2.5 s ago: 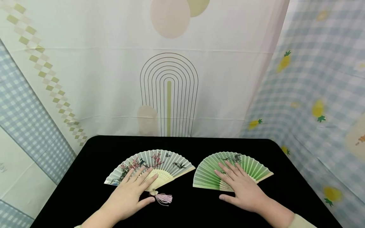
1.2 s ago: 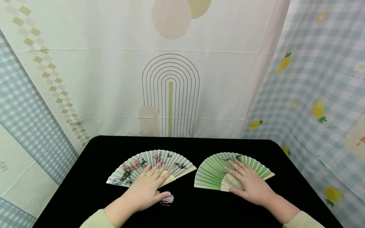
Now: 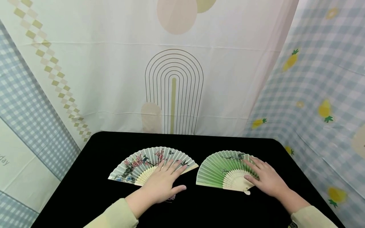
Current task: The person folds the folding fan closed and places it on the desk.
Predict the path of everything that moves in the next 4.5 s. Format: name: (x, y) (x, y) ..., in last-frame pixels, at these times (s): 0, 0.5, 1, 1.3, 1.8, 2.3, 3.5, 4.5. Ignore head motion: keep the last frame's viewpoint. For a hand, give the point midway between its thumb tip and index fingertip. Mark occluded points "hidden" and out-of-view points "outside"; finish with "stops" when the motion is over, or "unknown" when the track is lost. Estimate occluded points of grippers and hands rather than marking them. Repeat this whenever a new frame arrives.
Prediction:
left hand: (187, 175) (190, 174) (194, 174) (197, 175) (200, 176) unknown
right hand: (245, 168) (251, 168) (255, 168) (257, 167) (262, 168) (264, 169) unknown

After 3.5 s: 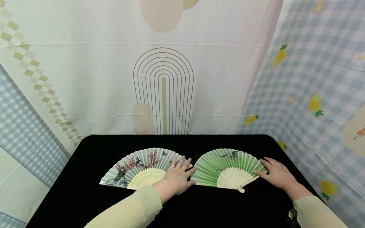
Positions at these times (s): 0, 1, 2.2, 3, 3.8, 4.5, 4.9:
green folding fan: (229, 168) (230, 167) (233, 167) (234, 166) (234, 164) (236, 161) (236, 159)

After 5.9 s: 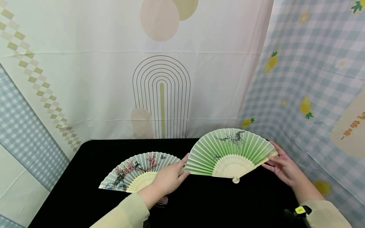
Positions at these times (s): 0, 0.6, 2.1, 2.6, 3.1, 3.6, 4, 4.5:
green folding fan: (231, 155) (230, 152) (225, 149) (222, 150) (221, 150) (218, 151) (216, 152) (213, 154)
left hand: (190, 162) (188, 160) (184, 159) (181, 157) (179, 157) (177, 155) (175, 154) (174, 153)
right hand: (271, 149) (270, 149) (267, 148) (264, 148) (261, 147) (259, 146) (255, 147) (250, 146)

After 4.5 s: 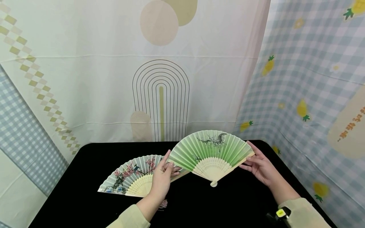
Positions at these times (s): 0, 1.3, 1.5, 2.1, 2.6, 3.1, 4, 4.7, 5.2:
green folding fan: (212, 156) (209, 160) (208, 160) (207, 161) (206, 163) (205, 164) (203, 165) (202, 167) (202, 170)
right hand: (248, 149) (243, 149) (242, 150) (240, 150) (237, 150) (235, 150) (232, 150) (227, 151) (226, 152)

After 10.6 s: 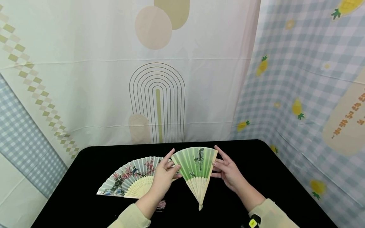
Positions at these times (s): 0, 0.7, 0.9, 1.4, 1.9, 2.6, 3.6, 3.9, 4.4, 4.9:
green folding fan: (196, 175) (196, 177) (195, 177) (195, 178) (195, 179) (195, 181) (194, 183) stops
left hand: (178, 157) (179, 156) (179, 157) (180, 157) (181, 158) (183, 160) (185, 160) stops
right hand: (216, 153) (213, 154) (212, 154) (210, 154) (209, 155) (205, 156) (203, 157) (203, 157) stops

